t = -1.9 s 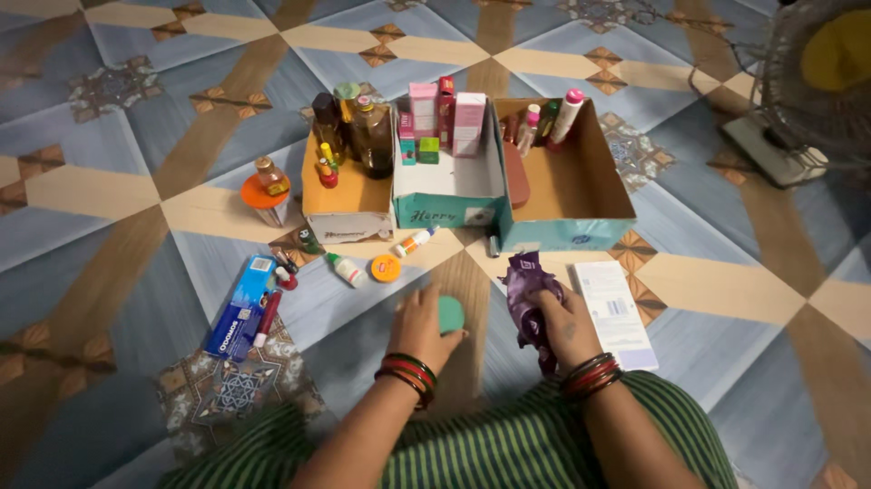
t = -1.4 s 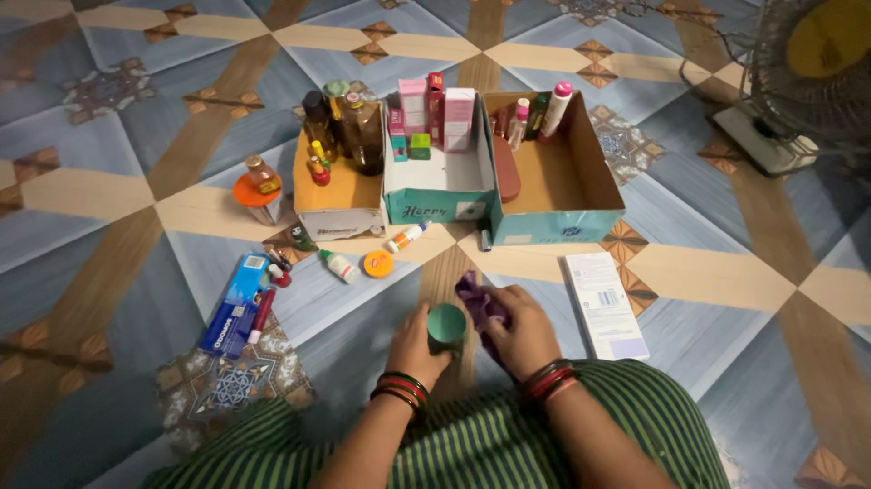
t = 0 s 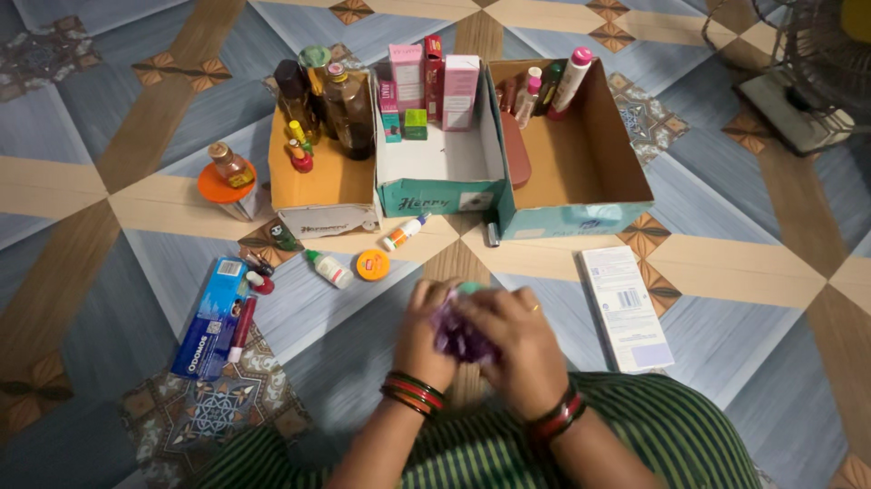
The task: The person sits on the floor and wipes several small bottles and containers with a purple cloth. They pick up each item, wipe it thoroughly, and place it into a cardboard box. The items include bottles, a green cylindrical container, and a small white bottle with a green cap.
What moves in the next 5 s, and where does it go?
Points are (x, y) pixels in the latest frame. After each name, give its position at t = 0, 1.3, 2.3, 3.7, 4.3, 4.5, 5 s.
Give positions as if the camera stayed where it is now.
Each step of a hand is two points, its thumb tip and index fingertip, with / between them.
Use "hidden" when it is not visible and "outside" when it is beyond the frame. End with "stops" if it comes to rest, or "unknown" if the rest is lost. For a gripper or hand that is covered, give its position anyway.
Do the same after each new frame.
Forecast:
green cylindrical container with lid: (464, 293) hidden (423, 294) (399, 289) (441, 290) (451, 292) (480, 297)
purple patterned cloth: (463, 331) (444, 307) (442, 322) (442, 317) (529, 271) (464, 288) (510, 273)
left hand: (462, 323)/(462, 280) (413, 293)/(427, 276) (443, 292)/(433, 283) (412, 277)/(390, 267) (442, 281)/(404, 262) (473, 304)/(441, 277) (487, 305)/(447, 277)
right hand: (491, 345)/(460, 297) (461, 344)/(447, 290) (470, 349)/(463, 293) (447, 336)/(446, 298) (535, 279)/(545, 246) (479, 300)/(484, 270) (530, 280)/(500, 280)

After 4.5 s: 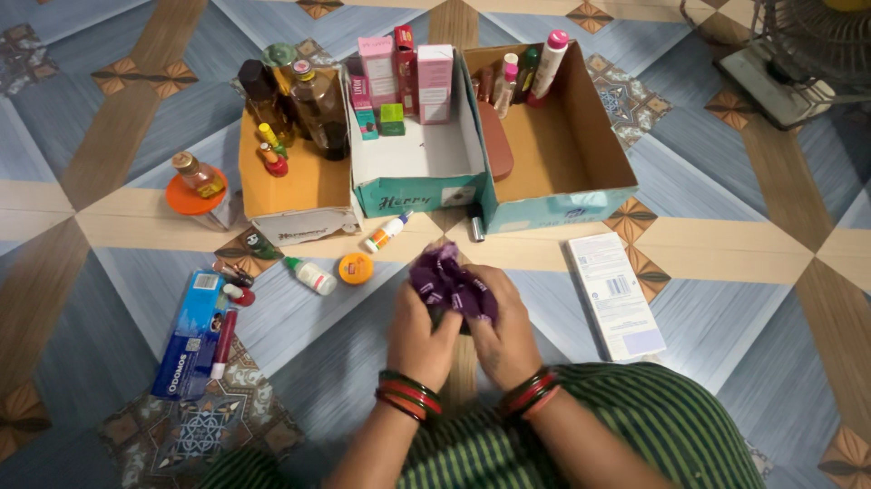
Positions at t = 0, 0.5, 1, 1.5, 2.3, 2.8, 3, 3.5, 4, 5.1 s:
green cylindrical container with lid: (436, 290) (464, 294) (451, 286) (444, 289) (439, 304) (432, 310) (465, 338) (415, 293) (437, 295) (431, 294)
purple patterned cloth: (449, 285) (497, 266) (500, 265) (485, 263) (488, 262) (455, 290) (477, 303) (463, 301) (471, 258) (462, 274)
left hand: (460, 301)/(426, 274) (472, 303)/(430, 275) (455, 287)/(425, 265) (447, 286)/(425, 278) (444, 288)/(410, 273) (446, 292)/(424, 278) (466, 308)/(448, 286) (432, 278)/(390, 260) (439, 321)/(422, 269) (430, 321)/(418, 265)
right hand: (465, 297)/(468, 265) (517, 272)/(487, 274) (491, 268)/(486, 268) (485, 274)/(477, 270) (487, 277)/(494, 247) (454, 301)/(445, 300) (474, 296)/(453, 305) (465, 292)/(446, 294) (482, 284)/(471, 262) (486, 303)/(469, 265)

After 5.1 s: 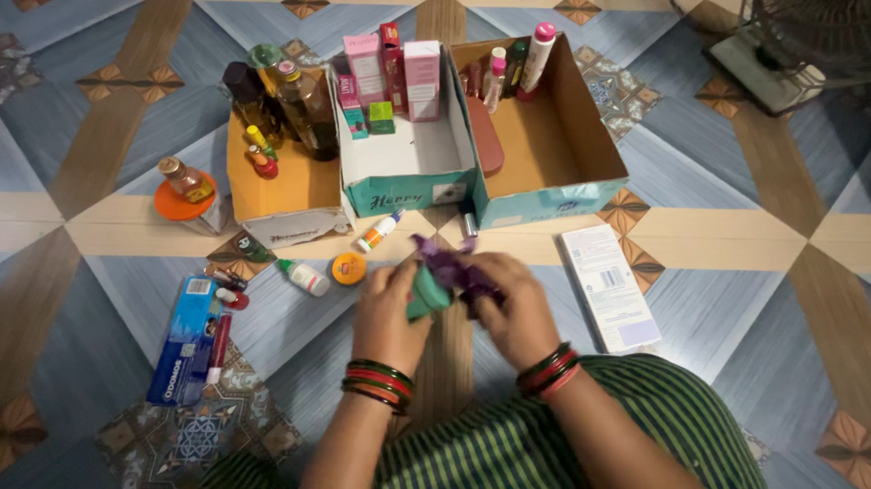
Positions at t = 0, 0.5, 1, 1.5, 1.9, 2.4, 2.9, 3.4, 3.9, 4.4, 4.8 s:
green cylindrical container with lid: (427, 292) (443, 302) (414, 281) (440, 310) (434, 303) (422, 297) (421, 301) (412, 292) (393, 272) stops
purple patterned cloth: (457, 272) (471, 292) (484, 293) (494, 293) (499, 283) (466, 313) (462, 326) (455, 323) (409, 321) (433, 320) (421, 323)
left hand: (427, 319)/(413, 263) (438, 333)/(442, 274) (428, 308)/(404, 258) (441, 333)/(451, 278) (443, 328)/(424, 266) (430, 326)/(414, 271) (433, 328)/(422, 273) (433, 312)/(410, 271) (360, 267)/(380, 259) (398, 267)/(394, 261) (391, 268)/(396, 261)
right hand: (482, 299)/(463, 262) (475, 290)/(472, 265) (490, 274)/(477, 269) (492, 265)/(471, 260) (497, 263)/(482, 261) (475, 312)/(457, 284) (473, 321)/(444, 291) (471, 322)/(442, 289) (436, 357)/(395, 312) (452, 326)/(428, 279) (446, 347)/(410, 290)

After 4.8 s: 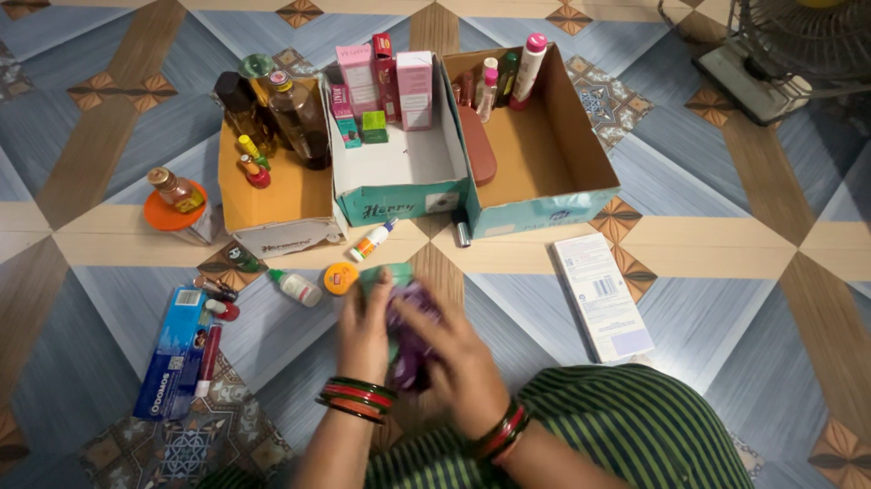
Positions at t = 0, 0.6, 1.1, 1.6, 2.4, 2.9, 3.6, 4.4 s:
green cylindrical container with lid: (385, 288) (385, 285) (381, 290) (397, 293) (400, 318) (418, 336) (445, 375) (421, 358)
purple patterned cloth: (412, 334) (410, 335) (416, 333) (440, 331) (453, 296) (459, 287) (452, 288) (464, 281)
left hand: (382, 278)/(388, 270) (384, 278)/(379, 265) (372, 273)/(368, 257) (399, 284)/(388, 260) (401, 293)/(390, 267) (431, 311)/(428, 280) (466, 353)/(489, 301) (447, 346)/(452, 281)
right hand: (438, 357)/(401, 300) (433, 361)/(415, 296) (435, 335)/(425, 297) (441, 312)/(423, 309) (460, 294)/(457, 296) (464, 289)/(455, 281) (470, 295)/(445, 299) (480, 270)/(449, 272)

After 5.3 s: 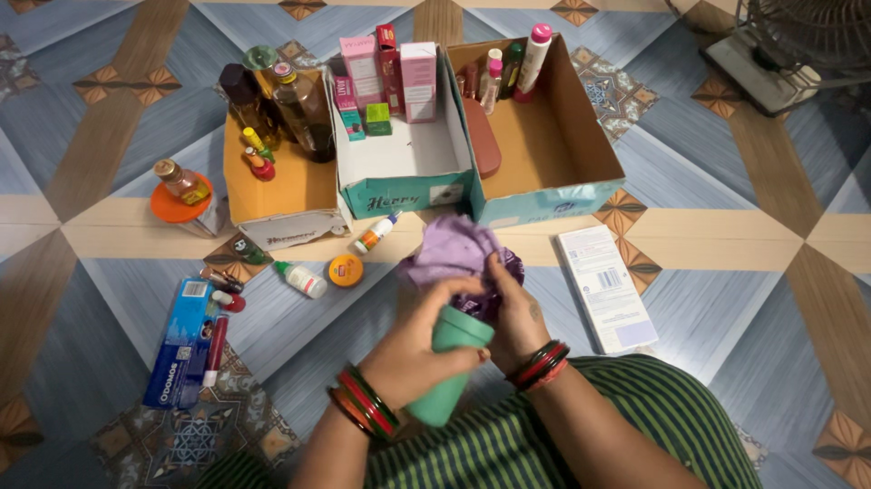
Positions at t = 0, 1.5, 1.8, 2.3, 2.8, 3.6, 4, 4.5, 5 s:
green cylindrical container with lid: (446, 367) (404, 338) (384, 331) (401, 362) (393, 330) (422, 327) (367, 281) (398, 312) (400, 313)
purple patterned cloth: (460, 264) (458, 286) (461, 288) (473, 305) (485, 281) (470, 310) (412, 339) (452, 327) (448, 323)
left hand: (479, 361)/(481, 298) (428, 315)/(420, 252) (410, 310)/(404, 247) (433, 352)/(453, 288) (411, 301)/(411, 260) (424, 279)/(404, 267) (362, 263)/(353, 257) (376, 276)/(368, 260) (375, 271)/(375, 262)
right hand: (498, 258)/(473, 271) (472, 295)/(454, 272) (478, 281)/(457, 276) (484, 290)/(469, 297) (482, 282)/(475, 262) (447, 335)/(438, 303) (432, 373)/(420, 313) (442, 324)/(419, 317) (444, 355)/(421, 314)

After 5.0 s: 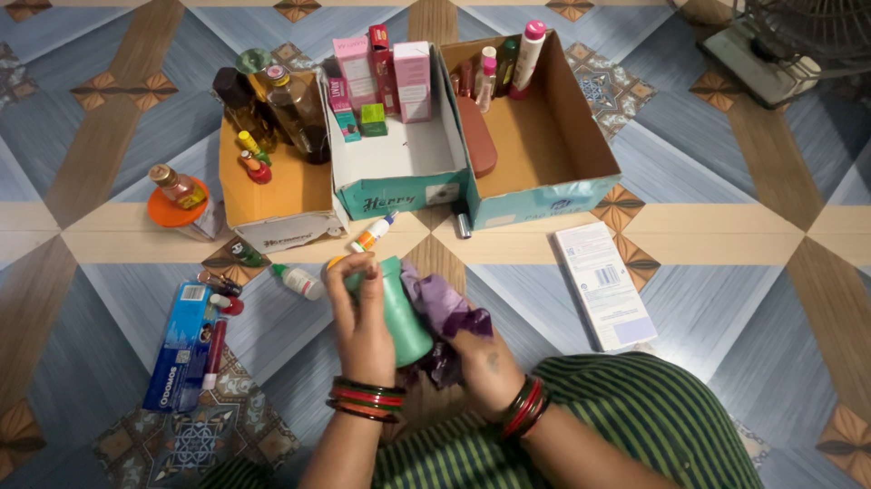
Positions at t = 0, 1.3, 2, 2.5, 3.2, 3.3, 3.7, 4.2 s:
green cylindrical container with lid: (396, 311) (437, 285) (446, 298) (422, 311) (412, 286) (406, 283) (437, 320) (431, 330)
purple patterned cloth: (445, 321) (495, 281) (489, 292) (467, 296) (470, 307) (475, 299) (459, 286) (454, 322)
left hand: (370, 269)/(370, 261) (449, 300)/(412, 259) (455, 299)/(425, 261) (420, 288)/(410, 269) (440, 295)/(387, 245) (430, 292)/(382, 252) (446, 340)/(425, 293) (445, 346)/(430, 302)
right hand: (442, 353)/(418, 312) (487, 273)/(479, 263) (482, 272)/(462, 269) (447, 307)/(436, 280) (460, 286)/(447, 283) (465, 286)/(462, 279) (444, 303)/(455, 272) (476, 336)/(452, 307)

